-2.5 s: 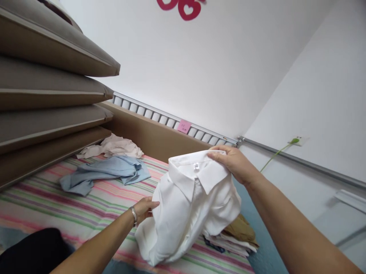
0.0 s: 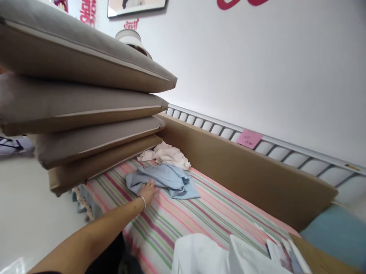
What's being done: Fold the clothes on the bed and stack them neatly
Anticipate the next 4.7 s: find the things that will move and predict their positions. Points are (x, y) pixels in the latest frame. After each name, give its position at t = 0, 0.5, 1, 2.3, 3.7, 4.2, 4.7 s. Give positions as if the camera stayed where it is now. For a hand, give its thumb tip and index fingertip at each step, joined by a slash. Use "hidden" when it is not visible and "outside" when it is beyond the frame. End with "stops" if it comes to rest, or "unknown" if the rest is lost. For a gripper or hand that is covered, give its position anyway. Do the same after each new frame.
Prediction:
white collared blouse: hidden (218, 250) outside outside (305, 213) (281, 217) (247, 166)
light blue shirt: (163, 180) (161, 174) (158, 167) (154, 170) stops

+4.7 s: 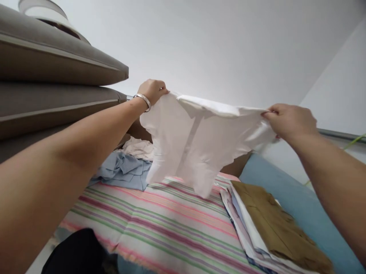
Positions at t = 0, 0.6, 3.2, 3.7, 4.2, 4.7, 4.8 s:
white collared blouse: (193, 143) (173, 203) (175, 224) (166, 217) (165, 215) (156, 208) (156, 206)
left hand: (168, 91)/(164, 91) (137, 207)/(135, 210) (145, 218)/(145, 212) (130, 197)/(130, 190) (163, 232)/(167, 224) (160, 211)/(162, 215) (162, 216)/(160, 212)
right hand: (262, 109)/(265, 113) (218, 243)/(211, 238) (217, 258)/(220, 271) (219, 248)/(221, 259) (220, 239)/(219, 245) (160, 226)/(158, 223) (162, 224)/(160, 223)

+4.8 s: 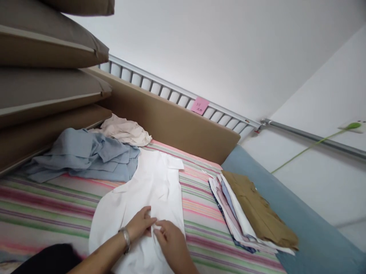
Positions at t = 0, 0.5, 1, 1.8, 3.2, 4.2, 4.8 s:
white collared blouse: (150, 204) (150, 199) (151, 195) (150, 217) (156, 181) (161, 195) (158, 208)
left hand: (158, 216)/(153, 208) (150, 227)/(155, 204) (155, 221)/(159, 203) (131, 199)/(134, 186) (140, 217)/(140, 213) (163, 225)/(162, 220) (155, 199)/(157, 202)
right hand: (159, 228)/(156, 225) (176, 180)/(176, 178) (171, 166)/(174, 161) (173, 250)/(175, 229) (138, 165)/(139, 165) (162, 166)/(164, 167) (171, 184)/(172, 181)

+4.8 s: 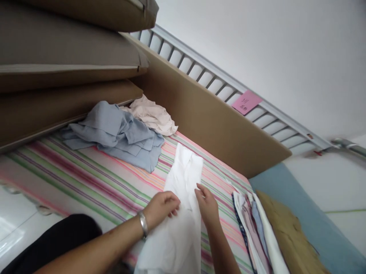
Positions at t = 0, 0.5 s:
white collared blouse: (179, 212) (181, 226)
left hand: (180, 204)/(180, 206) (152, 255)/(156, 238)
right hand: (197, 189)/(197, 184) (195, 244)/(198, 229)

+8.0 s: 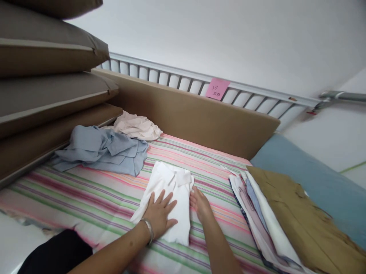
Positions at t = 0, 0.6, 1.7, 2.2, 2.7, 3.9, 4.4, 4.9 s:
white collared blouse: (167, 202) (166, 203) (153, 217) (152, 219) (172, 229) (163, 231) stops
left hand: (178, 221)/(178, 200) (135, 212)/(135, 208) (133, 227)/(135, 225) (130, 228)/(128, 218) (146, 212)/(144, 204) (139, 216)/(138, 199) (138, 221)/(136, 199) (139, 221)/(137, 200)
right hand: (194, 187)/(190, 187) (189, 232)/(193, 220) (199, 207)/(200, 202) unknown

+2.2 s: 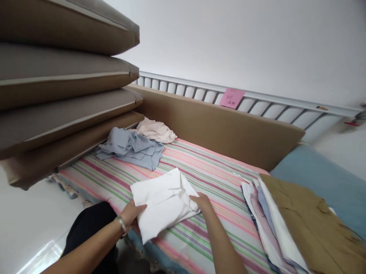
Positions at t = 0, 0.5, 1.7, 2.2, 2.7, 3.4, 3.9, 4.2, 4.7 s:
white collared blouse: (165, 203) (181, 215) (173, 216) (176, 215) (174, 216) (176, 216) (174, 216) (172, 217) (173, 213)
left hand: (148, 205)/(146, 200) (160, 197)/(159, 192) (155, 199)/(154, 187) (154, 203)/(153, 186) (155, 203)/(154, 187) unknown

